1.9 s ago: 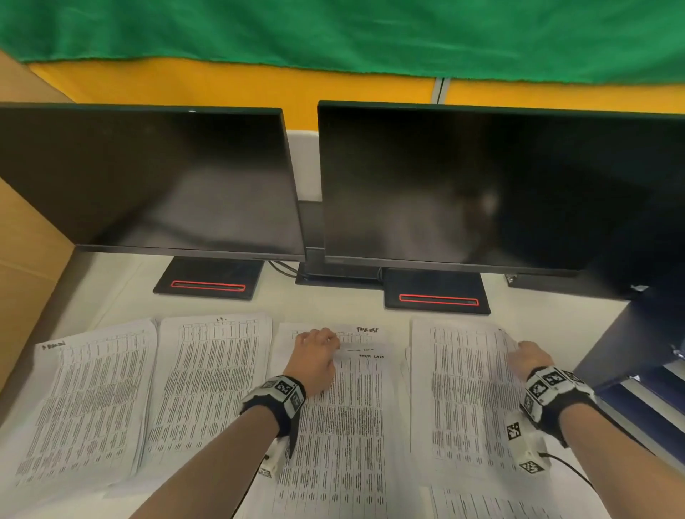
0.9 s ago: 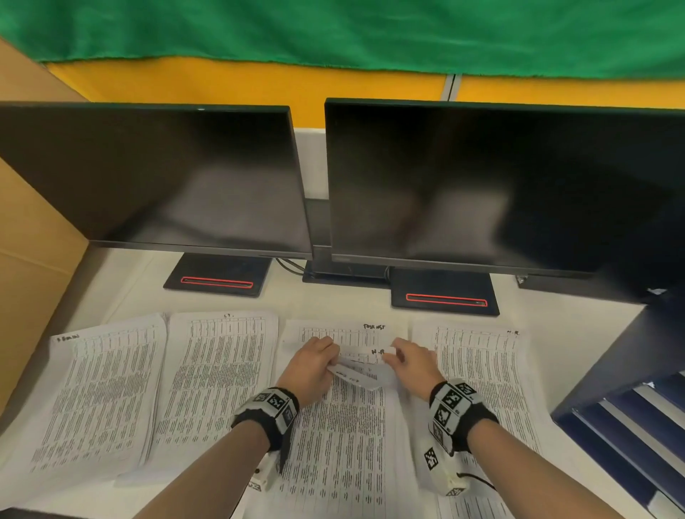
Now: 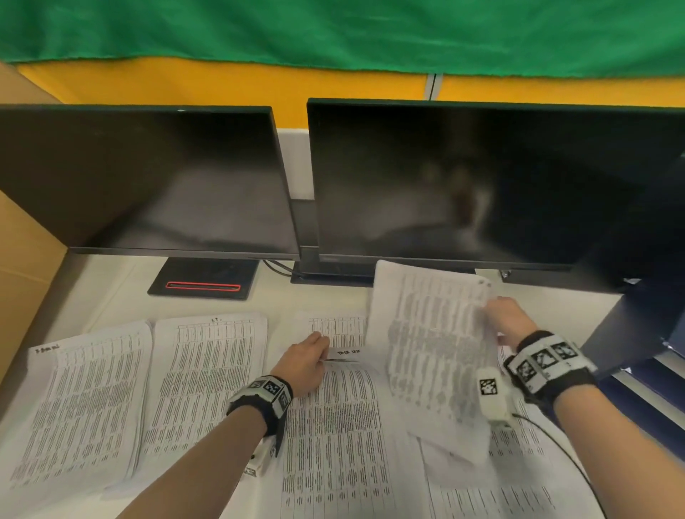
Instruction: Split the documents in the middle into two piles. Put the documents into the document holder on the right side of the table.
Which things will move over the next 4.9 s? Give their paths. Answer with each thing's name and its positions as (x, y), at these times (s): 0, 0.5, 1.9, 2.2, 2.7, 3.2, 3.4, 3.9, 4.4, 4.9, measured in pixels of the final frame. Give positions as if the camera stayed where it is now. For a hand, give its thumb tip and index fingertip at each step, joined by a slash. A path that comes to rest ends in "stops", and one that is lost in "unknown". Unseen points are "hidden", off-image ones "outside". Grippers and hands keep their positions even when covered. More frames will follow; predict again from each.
paper stack marked Task List: (337, 428) (337, 420) (343, 356) (335, 336) (350, 281) (339, 288) (338, 288) (336, 283) (476, 344) outside
printed sheet of paper: (430, 353) (448, 369) (489, 358) (489, 358) hidden hidden hidden hidden hidden hidden
left hand: (320, 359)/(323, 359) (326, 350)/(328, 350) (349, 276)/(352, 273) (351, 249)/(349, 242) (300, 253)/(293, 238) (300, 277)/(277, 256) (289, 271)/(284, 258) (296, 295)/(296, 286) (404, 323)/(418, 321) (535, 460)/(571, 446)
right hand: (486, 311)/(479, 316) (451, 324)/(457, 301) (385, 324)/(405, 297) (375, 308)/(371, 289) (391, 273)/(386, 257) (378, 268)/(387, 264) (387, 266)/(370, 265) (374, 306)/(377, 295) (511, 388)/(515, 367) outside

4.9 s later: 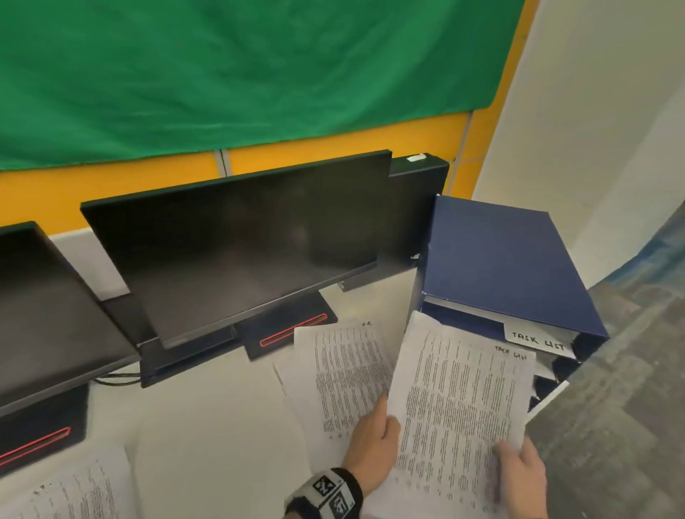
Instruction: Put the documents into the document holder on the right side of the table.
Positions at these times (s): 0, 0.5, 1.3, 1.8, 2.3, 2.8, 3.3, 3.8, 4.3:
paper stack marked Task List: (458, 415) (496, 413) (506, 332) hidden hidden hidden hidden hidden hidden
paper stack marked H.R.: (340, 385) (340, 385) (340, 385) (355, 389) (348, 393) (322, 318) (324, 340) (301, 340) (401, 404)
left hand: (396, 413)/(410, 388) (437, 381)/(451, 378) (442, 321)/(448, 332) (313, 396)/(286, 395) (312, 407)/(305, 414) (288, 347)/(282, 327) (279, 335)/(265, 323) (273, 351)/(272, 334) (342, 392)/(357, 377)
right hand: (500, 442)/(498, 431) (549, 433)/(542, 431) (498, 349)/(499, 351) (433, 377)/(421, 377) (393, 400)/(401, 395) (371, 354)/(365, 333) (370, 311)/(367, 305) (354, 331)/(351, 329) (452, 394)/(443, 394)

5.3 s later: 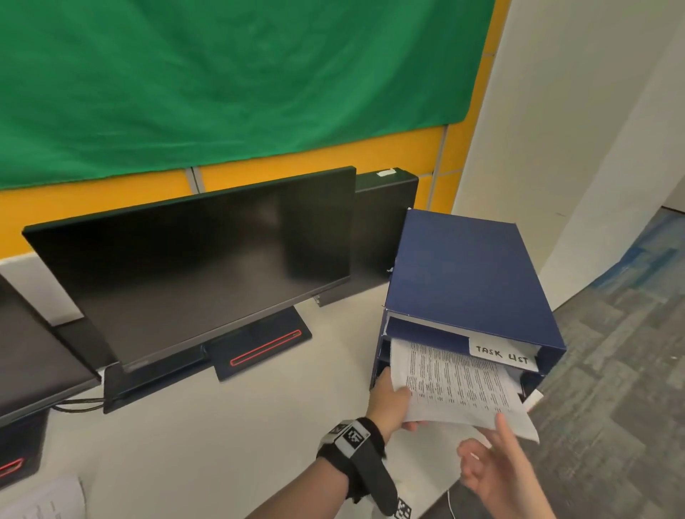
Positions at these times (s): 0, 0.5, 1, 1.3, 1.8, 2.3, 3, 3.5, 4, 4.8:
paper stack marked I.T.: (48, 501) (48, 501) outside outside (195, 483) (189, 464) (161, 429) (173, 420) (312, 465) (425, 403)
left hand: (404, 388)/(413, 372) (333, 378)/(334, 381) outside (184, 485)/(161, 481) (189, 478)/(153, 495) (183, 435)/(166, 451) (198, 404)/(183, 390) (203, 408)/(195, 397) (296, 443)/(311, 422) (381, 419)/(385, 400)
right hand: (485, 408)/(457, 415) (448, 339)/(443, 347) (288, 448)/(276, 455) (255, 467)/(248, 476) (280, 451)/(294, 432) (278, 440)/(274, 424) (285, 359)/(282, 356) (290, 365)/(292, 363) (406, 442)/(401, 445) (494, 419)/(477, 419)

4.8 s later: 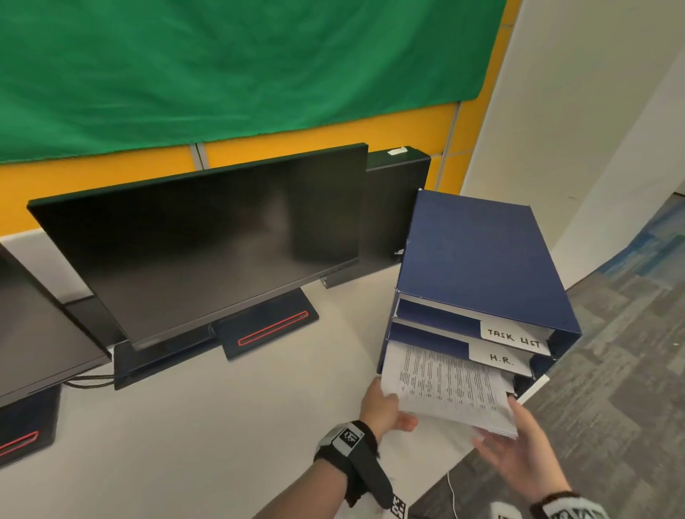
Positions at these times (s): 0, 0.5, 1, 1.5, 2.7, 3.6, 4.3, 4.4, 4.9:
paper stack marked Admin: hidden hidden outside outside (61, 475) (88, 391) (92, 436) (95, 435) (335, 454)
left hand: (390, 399)/(393, 381) (339, 394)/(343, 392) outside (144, 498)/outside (101, 492)/(73, 513) (137, 380)/(123, 367) (127, 390)/(122, 379) (131, 390)/(129, 380) (309, 407)/(308, 386)
right hand: (503, 401)/(486, 400) (445, 356)/(445, 353) (279, 447)/(269, 454) (236, 455)/(230, 463) (211, 434)/(224, 406) (208, 342)/(212, 324) (230, 356)/(226, 343) (233, 357)/(231, 341) (396, 430)/(397, 431)

